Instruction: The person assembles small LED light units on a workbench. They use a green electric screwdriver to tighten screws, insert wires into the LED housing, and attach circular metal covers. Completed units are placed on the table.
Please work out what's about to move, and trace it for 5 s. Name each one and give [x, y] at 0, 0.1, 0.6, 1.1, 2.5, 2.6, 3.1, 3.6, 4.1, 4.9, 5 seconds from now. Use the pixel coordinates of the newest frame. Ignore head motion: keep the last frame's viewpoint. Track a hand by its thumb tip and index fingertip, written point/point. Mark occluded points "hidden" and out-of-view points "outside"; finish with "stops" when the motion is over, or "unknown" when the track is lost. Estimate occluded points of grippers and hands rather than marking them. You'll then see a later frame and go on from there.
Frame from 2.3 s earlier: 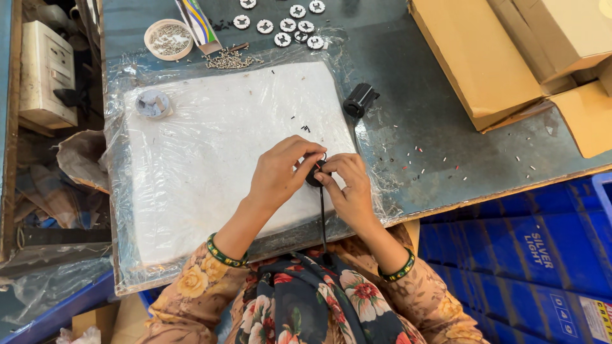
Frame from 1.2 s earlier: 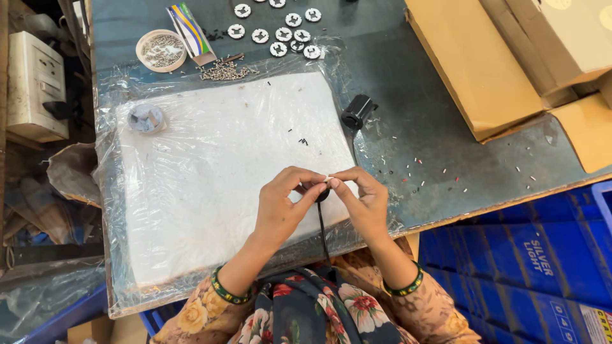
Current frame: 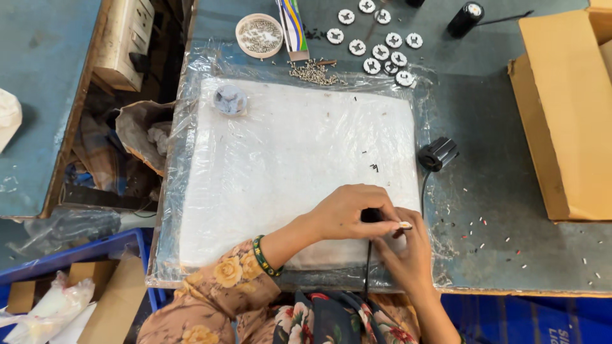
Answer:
black cylindrical LED housing with cable: [373, 218] [362, 207] [335, 203] hidden hidden hidden [333, 198] [336, 180] stops
thin paste applicator stick: hidden hidden hidden [252, 107] [263, 106] [266, 108] [297, 119] [404, 200] [388, 214] [381, 216] [381, 216]
left hand: [390, 227]/[390, 220] [378, 217]/[377, 210] [352, 210]/[348, 206] [356, 202]/[348, 200] [356, 202]/[348, 203] [357, 202]/[349, 202] [354, 200]/[347, 195] [350, 205]/[351, 201] stops
right hand: [372, 239]/[389, 215] [362, 229]/[379, 206] [369, 139]/[365, 123] [260, 107]/[258, 100] [269, 92]/[273, 93] [272, 94]/[276, 94] [310, 104]/[311, 104] [427, 202]/[428, 200] [406, 220]/[410, 213] [399, 222]/[399, 217] [399, 222]/[398, 219]

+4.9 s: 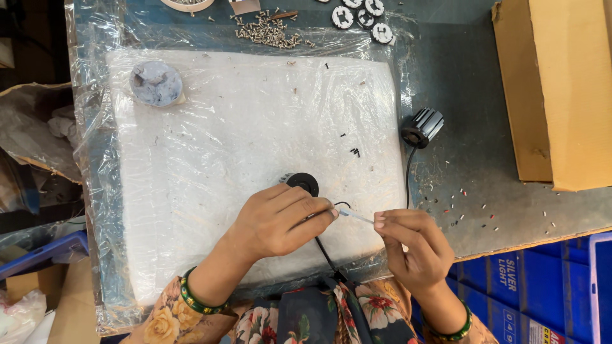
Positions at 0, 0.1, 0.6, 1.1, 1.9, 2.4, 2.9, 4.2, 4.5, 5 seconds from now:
black cylindrical LED housing with cable: [300, 185] [300, 186] [300, 186] [300, 186] [300, 184] [300, 184] [291, 184] [294, 192] [334, 216] [350, 209]
thin paste applicator stick: [361, 218] [361, 218] [361, 218] [363, 217] [365, 220] [367, 217] [282, 121] [175, 77] stops
left hand: [324, 216]/[329, 211] [324, 216]/[329, 210] [323, 216]/[329, 211] [321, 216]/[330, 211] [322, 218]/[330, 212] [322, 217]/[330, 211] [315, 216]/[322, 215] [290, 192]/[284, 185] [322, 229]/[314, 220] [338, 216]/[326, 215]
right hand: [381, 222]/[383, 222] [380, 222]/[382, 224] [381, 221]/[380, 224] [389, 221]/[382, 223] [390, 227]/[384, 230] [399, 214]/[393, 222] [312, 111]/[307, 105] [281, 215]/[290, 173] [316, 230]/[335, 197] [331, 228]/[371, 198]

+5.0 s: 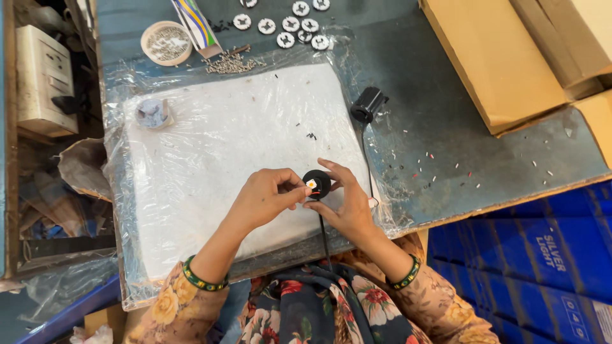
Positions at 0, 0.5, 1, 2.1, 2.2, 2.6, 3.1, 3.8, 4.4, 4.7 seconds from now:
black cylindrical LED housing with cable: [317, 183] [315, 183] [315, 182] [356, 219] [356, 219] [343, 216] [326, 199] [330, 197] [325, 194] [337, 185]
left hand: [306, 191]/[302, 195] [307, 184]/[298, 176] [315, 178]/[310, 168] [354, 230]/[351, 217] [353, 230]/[350, 219] [338, 226]/[338, 214] [326, 204]/[323, 198] [335, 223]/[333, 192] [327, 212]/[325, 188] [338, 211]/[336, 180]
right hand: [307, 205]/[327, 167] [310, 202]/[329, 170] [307, 200]/[326, 169] [347, 234]/[378, 182] [346, 236]/[378, 184] [336, 235]/[363, 184] [325, 219]/[340, 167] [331, 215]/[343, 167] [356, 217]/[369, 186] [355, 229]/[349, 223]

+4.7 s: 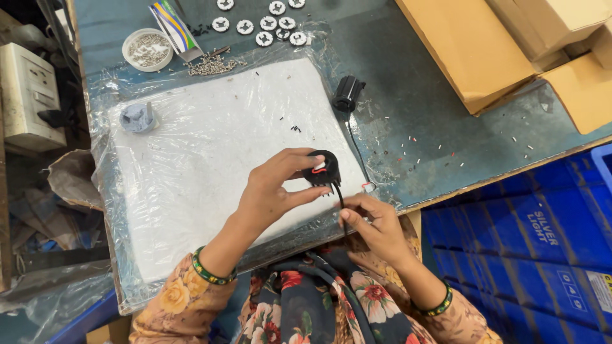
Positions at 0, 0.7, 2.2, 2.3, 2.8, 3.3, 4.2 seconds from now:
black cylindrical LED housing with cable: [322, 169] [333, 193] [314, 188] [314, 187] [316, 190] stops
left hand: [323, 192]/[317, 161] [332, 217]/[331, 183] [307, 194]/[305, 176] [308, 191]/[305, 178] [310, 191]/[306, 183] [311, 195]/[309, 187] [312, 195]/[313, 186]
right hand: [345, 213]/[339, 208] [351, 221]/[351, 214] [312, 205]/[321, 182] [313, 205]/[322, 182] [317, 208]/[321, 185] [315, 210]/[324, 183] [325, 205]/[326, 181]

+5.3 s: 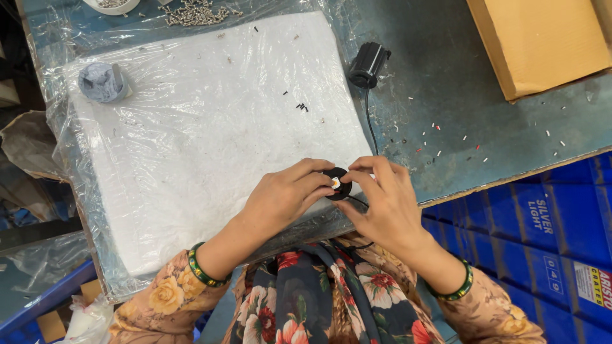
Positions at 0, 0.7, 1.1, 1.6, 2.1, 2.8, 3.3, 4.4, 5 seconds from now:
round white LED cover: outside outside outside outside outside outside outside [259, 148] [340, 170]
left hand: [329, 191]/[328, 182] [331, 192]/[330, 178] [331, 194]/[331, 181] [331, 195]/[331, 179] [281, 132]/[280, 132] [295, 63]/[287, 48] [271, 14]/outside [260, 170]/[248, 137] [332, 190]/[322, 159]
right hand: [341, 203]/[345, 177] [341, 203]/[347, 174] [341, 205]/[347, 175] [340, 204]/[348, 174] [331, 204]/[339, 167] [323, 193]/[349, 158] [326, 194]/[346, 161] [321, 194]/[340, 161] [329, 193]/[339, 159]

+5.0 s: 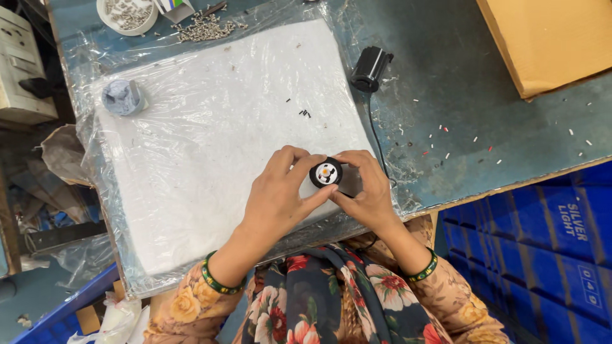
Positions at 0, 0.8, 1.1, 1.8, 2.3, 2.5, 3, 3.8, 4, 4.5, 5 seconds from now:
left hand: [331, 188]/[321, 157] [335, 187]/[316, 162] [335, 188]/[317, 160] [334, 187]/[323, 155] [335, 188]/[324, 161] [334, 189]/[324, 163] [336, 190]/[325, 163] [337, 189]/[326, 161] [334, 191]/[323, 156] [310, 175]/[310, 157] [317, 167]/[330, 158]
right hand: [330, 190]/[339, 156] [326, 188]/[338, 157] [326, 188]/[340, 156] [328, 188]/[340, 159] [325, 190]/[340, 162] [327, 190]/[340, 164] [327, 192]/[341, 170] [327, 186]/[345, 158] [326, 187]/[344, 153] [323, 191]/[337, 157] [333, 199]/[336, 162]

